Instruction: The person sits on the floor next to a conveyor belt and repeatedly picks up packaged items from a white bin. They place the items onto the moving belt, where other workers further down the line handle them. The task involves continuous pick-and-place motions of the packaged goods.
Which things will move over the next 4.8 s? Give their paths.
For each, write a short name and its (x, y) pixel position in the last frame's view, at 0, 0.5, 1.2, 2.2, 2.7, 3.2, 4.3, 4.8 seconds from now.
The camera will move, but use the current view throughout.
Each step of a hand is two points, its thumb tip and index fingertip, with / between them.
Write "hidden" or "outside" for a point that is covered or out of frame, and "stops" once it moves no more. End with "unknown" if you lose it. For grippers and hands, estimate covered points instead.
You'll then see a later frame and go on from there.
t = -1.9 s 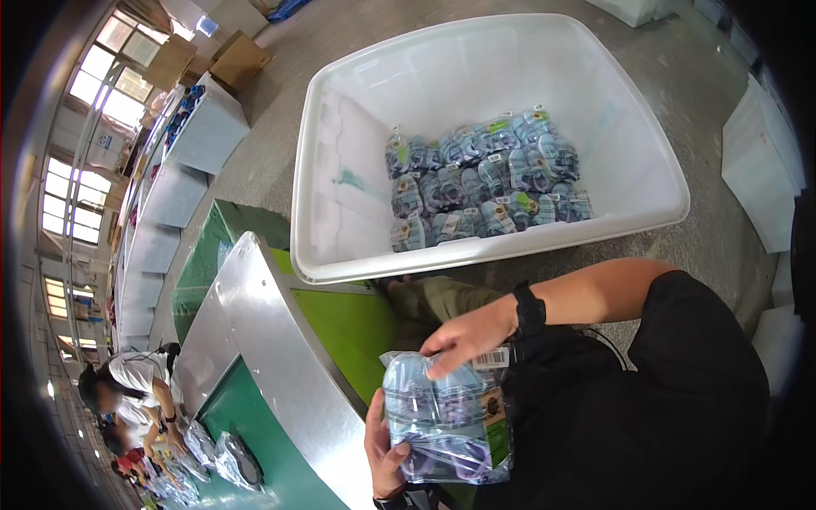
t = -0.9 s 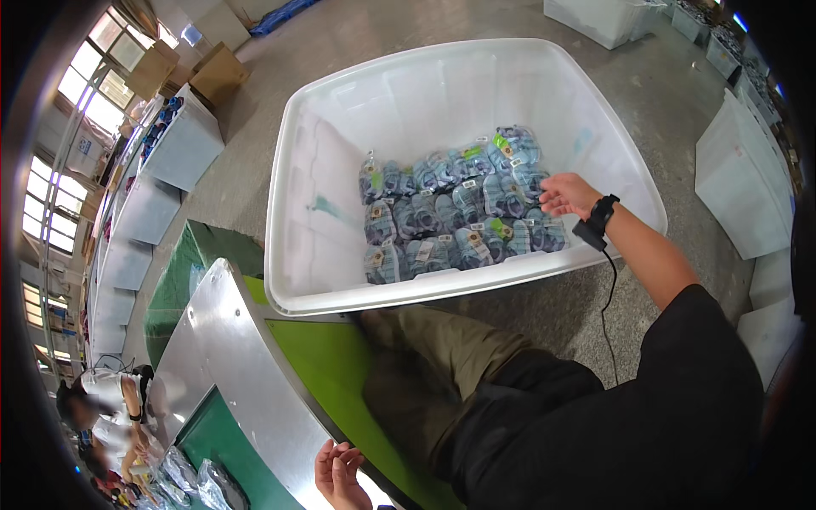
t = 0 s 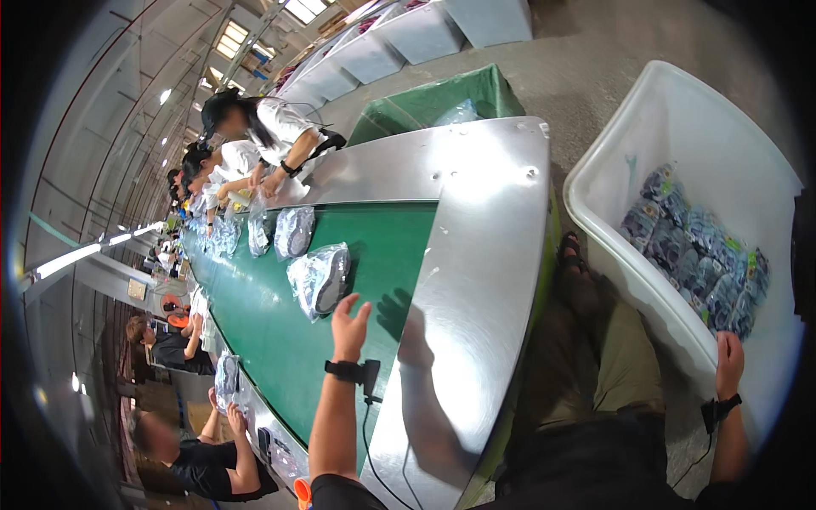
bagged pair of blue shoes: (320, 280) (324, 280) (368, 288) (378, 275) (543, 399) (645, 424) hidden hidden
left hand: (367, 304)/(357, 296) (353, 302)/(328, 291) (348, 308)/(363, 298) (347, 288)/(358, 284) (463, 367)/(483, 341) (565, 404)/(570, 356) (556, 366)/(566, 343) (578, 349)/(587, 336)
right hand: (725, 338)/(722, 338) (727, 335)/(725, 335) (723, 332)/(722, 330) (716, 336)/(718, 328) (656, 349)/(641, 341) (631, 367)/(619, 370) (718, 331)/(713, 322) (723, 305)/(720, 306)

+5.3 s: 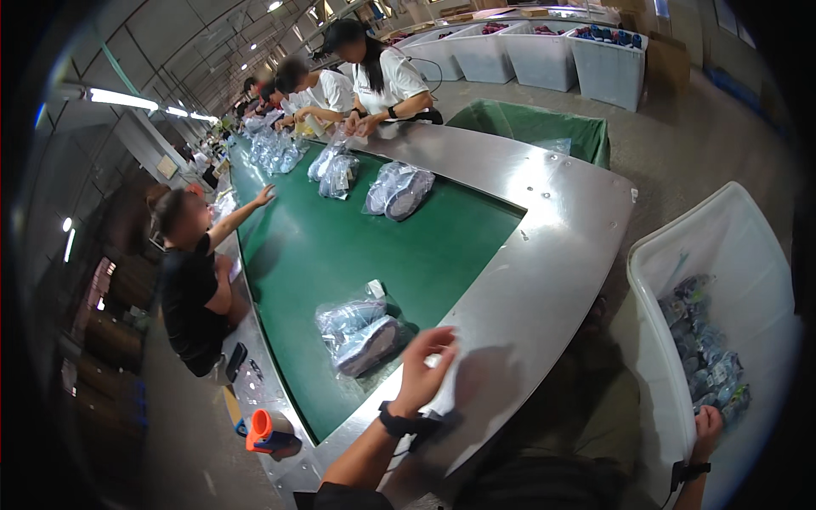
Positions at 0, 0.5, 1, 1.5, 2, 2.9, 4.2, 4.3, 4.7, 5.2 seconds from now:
bagged pair of blue shoes: (362, 335) (363, 320) (398, 293) (571, 382) (578, 392) (584, 463) hidden hidden hidden hidden
bagged pair of blue shoes: (399, 190) (399, 190) (399, 190) (399, 190) (399, 190) (399, 190) (399, 190) (399, 190) (424, 214) (437, 223)
left hand: (455, 348)/(453, 329) (365, 356)/(364, 309) (382, 314)/(349, 274) (535, 382)/(549, 348) (540, 361)/(573, 368) (561, 404)/(566, 412) (464, 261)/(466, 260) (448, 238)/(442, 233) (409, 209)/(389, 200) (438, 234)/(425, 244)
right hand: (705, 410)/(702, 411) (700, 414)/(698, 413) (706, 403)/(703, 402) (637, 380)/(618, 357) (628, 385)/(613, 362) (633, 416)/(614, 423) (691, 418)/(691, 420) (691, 419)/(691, 420) (692, 428)/(691, 433) (696, 412)/(697, 416)

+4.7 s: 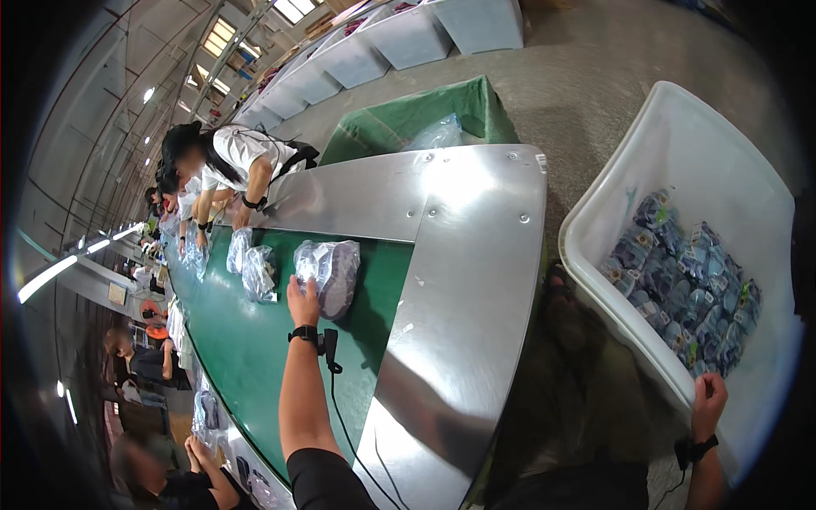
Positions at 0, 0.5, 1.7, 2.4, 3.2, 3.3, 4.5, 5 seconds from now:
bagged pair of blue shoes: (328, 275) (343, 283) (394, 354) (557, 506) (700, 243) stops
left hand: (312, 278)/(292, 274) (346, 295)/(342, 305) (376, 375)/(343, 351) (535, 505)/(560, 446) (449, 414)/(452, 399) (449, 415)/(453, 399) (538, 435)/(548, 411) unknown
right hand: (702, 380)/(703, 385) (702, 361)/(704, 361) (692, 368)/(693, 366) (583, 467)/(575, 456) (719, 310)/(714, 304) (713, 319)/(708, 314) (663, 377)/(677, 363) (663, 377)/(677, 362)

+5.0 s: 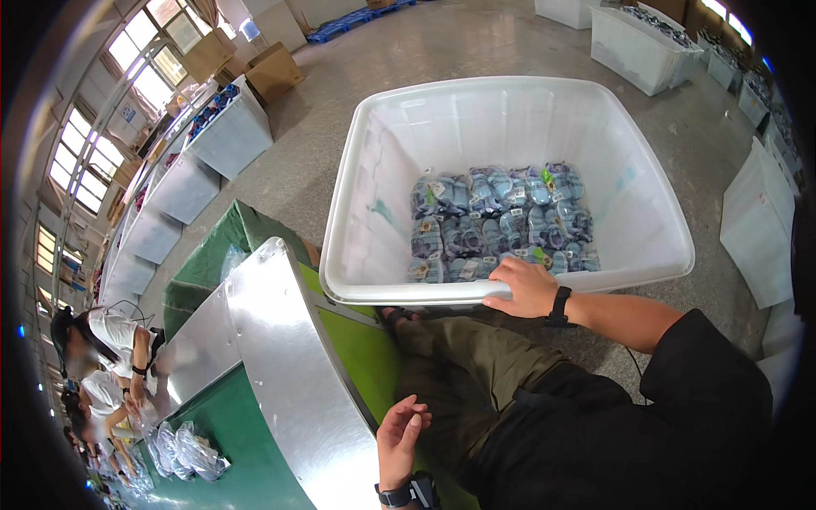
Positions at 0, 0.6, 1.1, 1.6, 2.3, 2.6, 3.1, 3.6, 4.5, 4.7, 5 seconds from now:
bagged pair of blue shoes: hidden outside outside outside outside outside (293, 492) (401, 436) (524, 401) (506, 313) (492, 228)
right hand: (490, 302)/(497, 282) (499, 290)/(500, 274) (501, 277)/(503, 265) (501, 279)/(502, 266) (502, 281)/(501, 267) (502, 283)/(499, 270) (442, 356)/(419, 336) (426, 402)/(411, 371) (491, 371)/(477, 364) (507, 257)/(498, 266) (518, 210)/(523, 221)

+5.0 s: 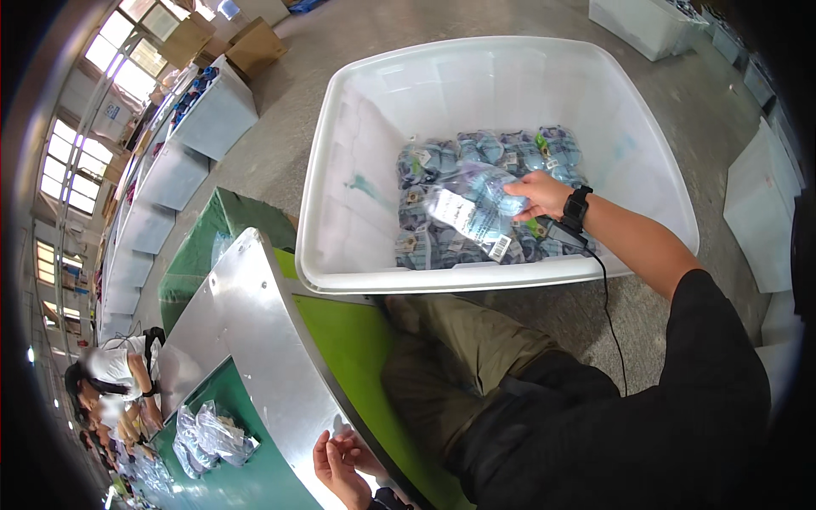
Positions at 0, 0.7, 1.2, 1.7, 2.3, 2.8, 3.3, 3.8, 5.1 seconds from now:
bagged pair of blue shoes: (226, 435) (226, 435) (242, 422) (247, 415) (330, 441) (356, 424) (384, 434) (449, 402) hidden
left hand: (330, 444)/(328, 432) (276, 466)/(273, 457) (237, 443)/(237, 450) (266, 433)/(260, 440) (306, 467)/(296, 454) (337, 453)/(310, 435) (356, 459)/(335, 434) (357, 458)/(348, 432) (307, 442)/(304, 429)
right hand: (505, 185)/(511, 195) (437, 204)/(448, 213) (515, 236)/(514, 237) (506, 234)/(507, 235) (499, 237)/(502, 236) (438, 310)/(427, 298) (343, 390)/(363, 393) (439, 356)/(443, 360) (498, 264)/(495, 253)

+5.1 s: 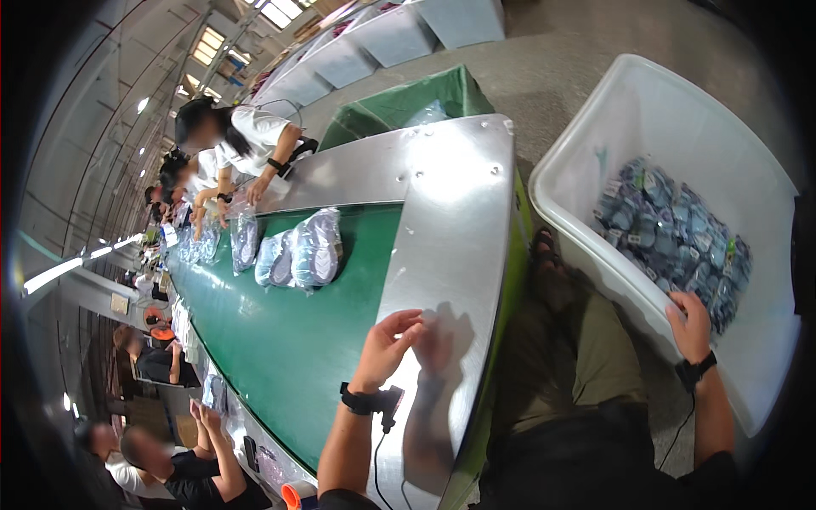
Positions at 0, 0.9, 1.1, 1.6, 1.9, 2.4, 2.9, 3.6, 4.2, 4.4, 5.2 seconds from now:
bagged pair of blue shoes: (316, 249) (331, 253) (331, 261) (397, 301) (419, 296) (522, 389) (632, 398) hidden hidden hidden hidden
left hand: (418, 326)/(420, 313) (335, 279)/(332, 284) (355, 296)/(332, 289) (361, 314)/(341, 301) (379, 312)/(399, 302) (483, 371)/(505, 336) (554, 385)/(557, 337) (460, 358)/(464, 335) (463, 324)/(473, 305) (465, 322)/(478, 304) (459, 313)/(471, 295)
right hand: (672, 308)/(676, 299) (677, 310)/(680, 300) (675, 308)/(679, 299) (668, 305)/(673, 299) (666, 307)/(672, 299) (647, 308)/(633, 306) (670, 338)/(659, 328) (678, 329)/(681, 311) (673, 328)/(684, 308) (677, 323)/(686, 305) (682, 312)/(691, 288)

